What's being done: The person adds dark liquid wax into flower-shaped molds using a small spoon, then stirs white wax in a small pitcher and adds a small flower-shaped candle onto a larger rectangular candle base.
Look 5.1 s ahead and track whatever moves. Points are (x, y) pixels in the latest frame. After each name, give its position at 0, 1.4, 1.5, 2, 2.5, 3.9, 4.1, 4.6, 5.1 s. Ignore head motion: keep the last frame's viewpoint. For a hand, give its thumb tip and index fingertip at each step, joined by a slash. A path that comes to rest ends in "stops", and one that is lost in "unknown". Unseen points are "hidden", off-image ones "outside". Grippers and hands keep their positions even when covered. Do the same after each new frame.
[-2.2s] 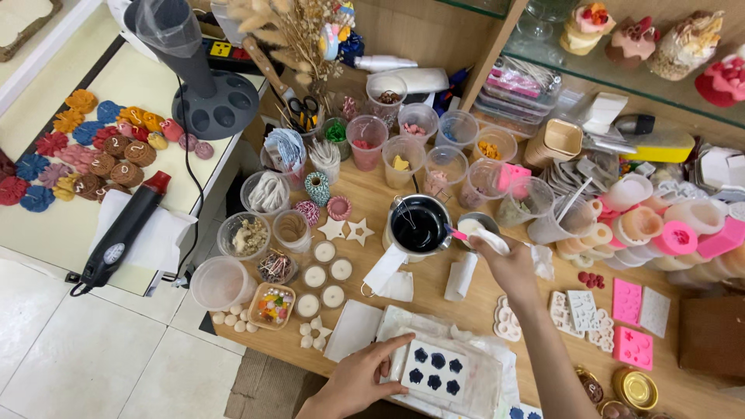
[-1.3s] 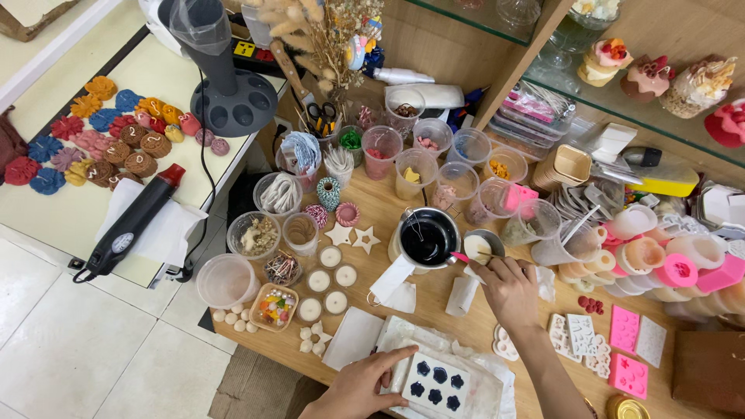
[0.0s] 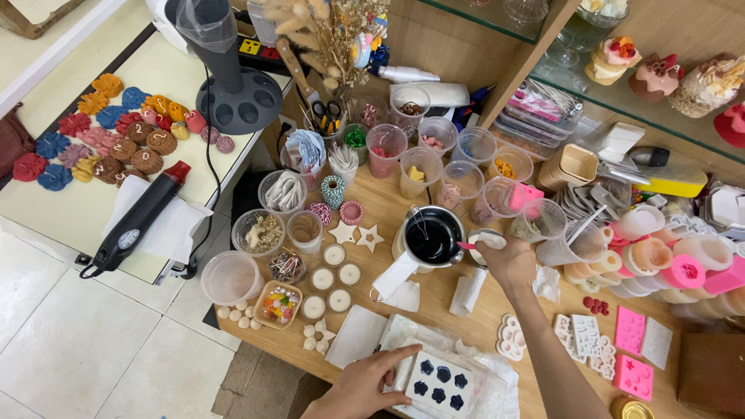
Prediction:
small pink spoon: (468, 246) (466, 368) (461, 364) (459, 366) (452, 366) (474, 265) (461, 248) (465, 242) (473, 234)
folded white tissue: (491, 241) (501, 379) (495, 370) (490, 372) (484, 369) (505, 274) (482, 254) (483, 243) (495, 237)
right hand: (476, 244)/(498, 251) (490, 380)/(486, 366) (487, 375)/(482, 360) (480, 376)/(479, 362) (482, 377)/(473, 357) (491, 275)/(493, 267) (481, 259)/(480, 245) (493, 255)/(476, 243) (496, 243)/(490, 229)

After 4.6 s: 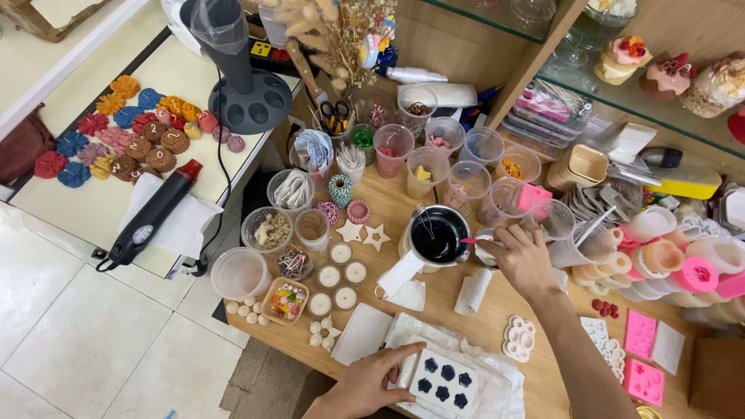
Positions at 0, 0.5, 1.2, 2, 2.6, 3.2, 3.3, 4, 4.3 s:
small pink spoon: (468, 241) (476, 233) (473, 229) (483, 348) (469, 362) (461, 361) (455, 359) (486, 395) (517, 394)
folded white tissue: (487, 242) (498, 236) (490, 220) (522, 356) (505, 373) (494, 371) (484, 365) (518, 412) outside
right hand: (496, 254)/(479, 242) (499, 241)/(493, 228) (482, 228)/(499, 225) (504, 357)/(504, 345) (493, 377)/(493, 364) (483, 375)/(484, 362) (476, 371)/(475, 356) (504, 414)/(503, 397) (537, 418)/(540, 410)

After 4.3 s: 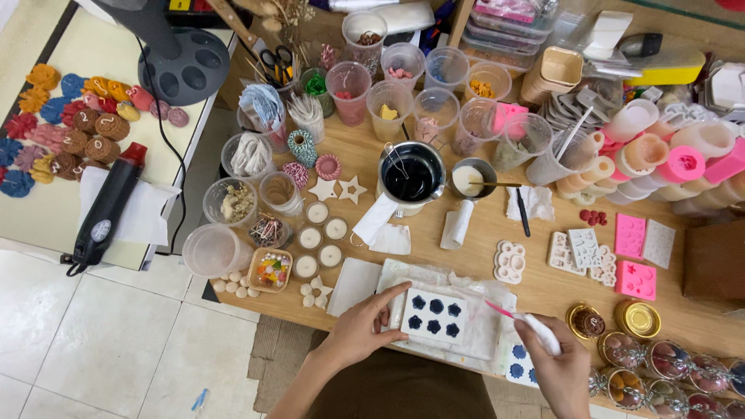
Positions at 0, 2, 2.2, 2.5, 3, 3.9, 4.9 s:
folded white tissue: (541, 333) (532, 186) (525, 184) (539, 181) (536, 184) (518, 182) (520, 166)
right hand: (521, 328)/(524, 320) (542, 186)/(538, 188) (533, 186)/(529, 189) (537, 179)/(535, 186) (536, 183)/(531, 193) (513, 182)/(515, 195) (514, 165)/(517, 176)

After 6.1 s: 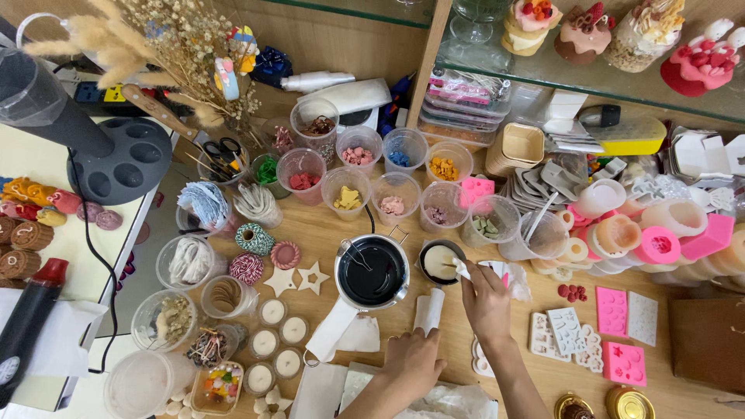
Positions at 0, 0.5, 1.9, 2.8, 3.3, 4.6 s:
folded white tissue: (462, 269) (464, 273) (468, 280) (474, 284) (476, 278) (494, 283)
gold metal spoon: (449, 265) (451, 266) (449, 268) (453, 267) (456, 265) (472, 267)
right hand: (466, 276)/(467, 261) (467, 279)/(467, 264) (470, 289)/(470, 273) (478, 293)/(479, 275) (478, 285)/(479, 269) (488, 284)/(491, 286)

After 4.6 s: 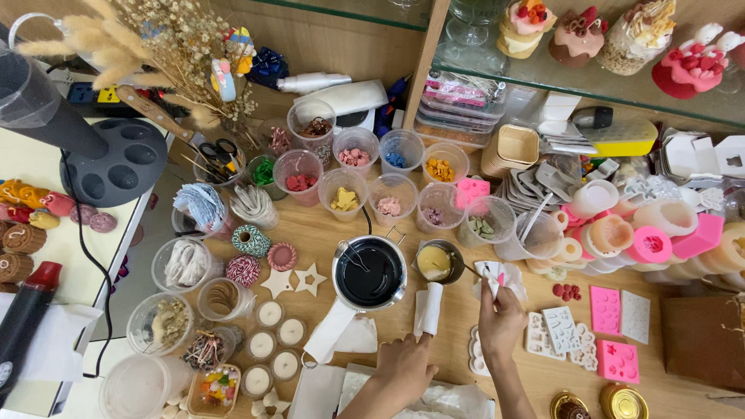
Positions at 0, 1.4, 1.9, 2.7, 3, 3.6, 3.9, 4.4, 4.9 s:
white six-flower mold: hidden outside outside outside outside outside outside (509, 418) (504, 417)
folded white tissue: (491, 284) outside outside outside outside outside outside outside (515, 418)
gold metal spoon: (469, 268) (463, 286) stops
left hand: (434, 370)/(423, 339) outside outside outside/(329, 418) outside/(332, 416) outside/(340, 412) outside/(339, 414) outside/(330, 414) outside/(328, 414)
right hand: (485, 285)/(488, 286) outside outside outside outside outside outside outside/(526, 416) outside/(523, 408)

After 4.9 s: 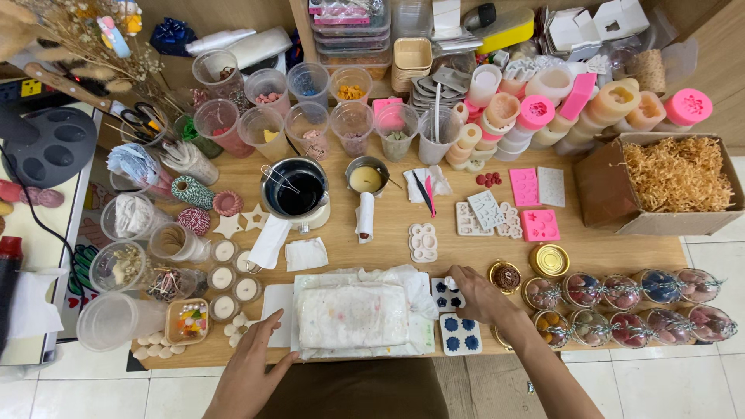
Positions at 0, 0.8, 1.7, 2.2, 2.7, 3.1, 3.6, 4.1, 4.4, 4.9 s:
folded white tissue: (451, 283) (502, 260) (533, 254) (481, 204) (415, 229) (425, 237) (334, 311) (400, 242) (415, 229) (384, 202)
small white blossom mold: (423, 242) (423, 242) (423, 242) (423, 242) (417, 237) (428, 239) (332, 330) hidden hidden hidden
left hand: (296, 353)/(278, 308) (305, 347)/(291, 303) (314, 311)/(303, 275) (311, 298)/(305, 272) (314, 300)/(311, 280) (277, 324)/(269, 301) (236, 335)/(224, 308) (239, 167)/(233, 163) (261, 156)/(262, 154) (311, 155)/(317, 152)
right hand: (462, 311)/(455, 272) (499, 269)/(507, 258) (513, 254)/(535, 247) (467, 216)/(501, 198) (405, 242)/(434, 221) (415, 252)/(444, 228) (344, 330)/(330, 290) (400, 236)/(395, 222) (415, 228)/(409, 216) (383, 199)/(386, 184)

